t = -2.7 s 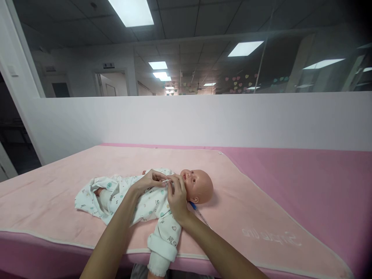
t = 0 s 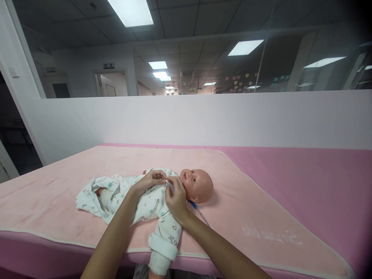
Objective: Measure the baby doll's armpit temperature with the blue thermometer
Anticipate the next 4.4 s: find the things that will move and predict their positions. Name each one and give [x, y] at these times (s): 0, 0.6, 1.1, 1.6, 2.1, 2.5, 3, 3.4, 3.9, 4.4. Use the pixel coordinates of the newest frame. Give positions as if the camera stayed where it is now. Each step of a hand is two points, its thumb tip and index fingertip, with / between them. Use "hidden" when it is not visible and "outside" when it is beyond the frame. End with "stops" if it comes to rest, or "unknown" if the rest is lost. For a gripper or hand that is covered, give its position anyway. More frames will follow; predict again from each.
left hand: [167, 182]/[166, 179] [166, 182]/[166, 179] [167, 183]/[166, 180] [167, 187]/[166, 182] [167, 184]/[167, 180] [165, 180]/[166, 179] [165, 178]/[166, 178] [163, 179]/[165, 178] [160, 184]/[162, 184] [155, 185]/[156, 182]
right hand: [170, 186]/[165, 179] [171, 185]/[166, 177] [172, 185]/[165, 180] [172, 183]/[165, 181] [170, 187]/[163, 184] [168, 185]/[162, 180] [166, 184]/[163, 177] [169, 183]/[163, 178] [168, 186]/[160, 183] [159, 186]/[161, 189]

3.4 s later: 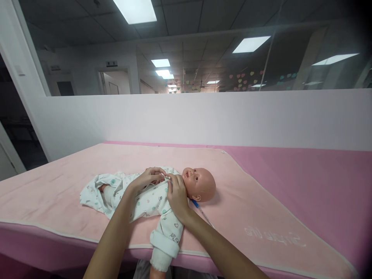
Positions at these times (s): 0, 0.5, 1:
left hand: [165, 177]/[167, 177] [162, 183]/[164, 183] [157, 183]/[158, 180]
right hand: [171, 182]/[165, 176] [170, 184]/[162, 181] [161, 184]/[163, 187]

